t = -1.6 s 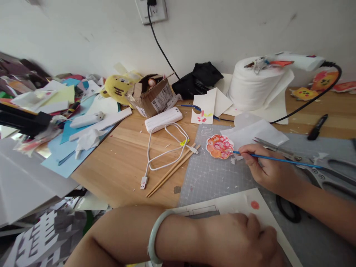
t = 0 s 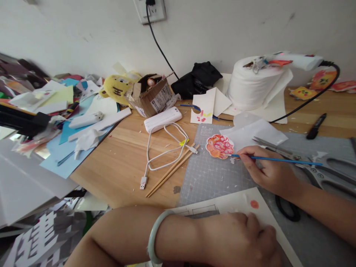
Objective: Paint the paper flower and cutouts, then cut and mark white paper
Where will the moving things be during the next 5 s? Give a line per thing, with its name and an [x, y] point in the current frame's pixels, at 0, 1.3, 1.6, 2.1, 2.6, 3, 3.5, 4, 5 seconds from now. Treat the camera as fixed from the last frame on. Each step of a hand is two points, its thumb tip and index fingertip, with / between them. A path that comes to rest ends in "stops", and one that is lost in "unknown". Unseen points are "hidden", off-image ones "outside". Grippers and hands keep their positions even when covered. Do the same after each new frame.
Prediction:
blue-handled paintbrush: [271, 159] [325, 252] [330, 253] stops
right hand: [243, 157]/[238, 156] [311, 254]/[290, 241] [309, 243]/[290, 229] [307, 241]/[289, 229] [306, 240]/[287, 228] [306, 241]/[288, 229] [306, 239]/[289, 230] [309, 241]/[291, 231] [306, 238]/[288, 228]

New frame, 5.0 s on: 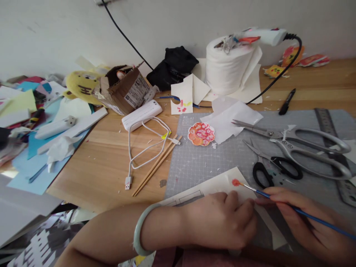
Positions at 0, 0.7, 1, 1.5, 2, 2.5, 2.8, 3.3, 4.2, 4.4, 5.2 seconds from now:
blue-handled paintbrush: [296, 210] [278, 145] [256, 140] [245, 143] [244, 143] [244, 143] [246, 142] [297, 200] [298, 212] stops
right hand: [277, 203]/[264, 197] [253, 145]/[245, 143] [223, 139]/[219, 138] [219, 143]/[215, 142] [220, 143]/[216, 142] [220, 143]/[215, 142] [224, 141]/[219, 141] [288, 201]/[273, 193] [277, 204]/[264, 200] [280, 204]/[267, 199] [278, 204]/[264, 201]

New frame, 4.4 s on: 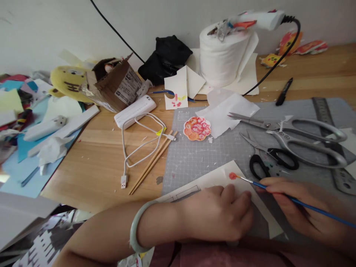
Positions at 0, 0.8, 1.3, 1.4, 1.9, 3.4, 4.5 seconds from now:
blue-handled paintbrush: [295, 201] [295, 201] [293, 175] [284, 160] [246, 133] [243, 136] [290, 195]
right hand: [277, 195]/[264, 191] [275, 195]/[261, 193] [281, 172]/[269, 168] [267, 158]/[256, 154] [216, 134]/[211, 135] [215, 137]/[212, 137] [290, 197]/[272, 193]

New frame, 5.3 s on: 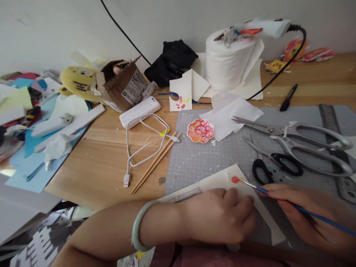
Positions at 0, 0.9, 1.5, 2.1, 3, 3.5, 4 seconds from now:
blue-handled paintbrush: [296, 206] [296, 206] [295, 207] [298, 210] [301, 202] [312, 191] [304, 197]
left hand: [248, 221]/[244, 215] [249, 221]/[245, 215] [249, 221]/[244, 214] [248, 220]/[244, 215] [248, 221]/[243, 215] [249, 222]/[239, 209] [246, 220]/[240, 214]
right hand: [282, 200]/[265, 196] [283, 200]/[266, 196] [282, 202]/[265, 197] [281, 204]/[264, 198] [295, 202]/[278, 196] [294, 187]/[281, 184] [278, 193]/[267, 187]

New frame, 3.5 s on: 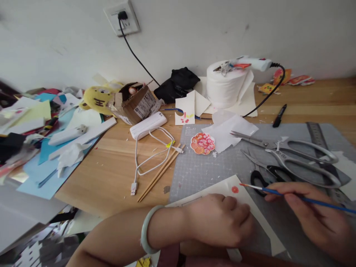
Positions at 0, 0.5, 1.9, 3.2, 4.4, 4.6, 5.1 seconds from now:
blue-handled paintbrush: [299, 198] [295, 205] [292, 199] [252, 142] [249, 149] [252, 146] [249, 145]
red and orange paper flower: [202, 144] [202, 144] [202, 144] [209, 145] [211, 146] stops
left hand: [249, 231]/[240, 218] [246, 228]/[241, 223] [254, 238]/[250, 224] [216, 159]/[202, 123] [212, 160]/[210, 127] [212, 157]/[214, 129] [212, 157]/[216, 130]
right hand: [285, 195]/[274, 192] [273, 201]/[263, 196] [280, 195]/[270, 192] [234, 142]/[229, 141] [233, 148]/[229, 150] [235, 145]/[229, 147] [233, 145]/[229, 150]

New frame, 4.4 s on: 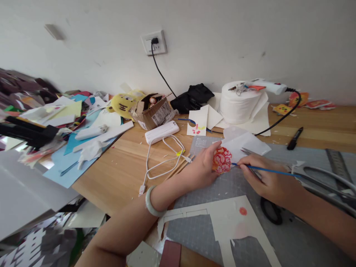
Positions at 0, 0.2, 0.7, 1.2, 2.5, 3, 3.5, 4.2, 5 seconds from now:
blue-handled paintbrush: [260, 169] [263, 166] [259, 164] [261, 160] [266, 163] [260, 174] [256, 171] [263, 148] [267, 149]
left hand: [220, 174]/[222, 142] [220, 171]/[226, 144] [220, 171]/[227, 145] [220, 173]/[224, 143] [217, 173]/[222, 144] [217, 172]/[226, 146] [219, 171]/[226, 148] [218, 173]/[223, 145] [221, 178]/[217, 143]
right hand: [243, 165]/[238, 167] [245, 163]/[239, 163] [243, 163]/[239, 166] [243, 160]/[238, 163] [243, 159]/[237, 159] [243, 164]/[235, 163] [241, 164]/[235, 164] [242, 147]/[241, 151] [247, 146]/[244, 151]

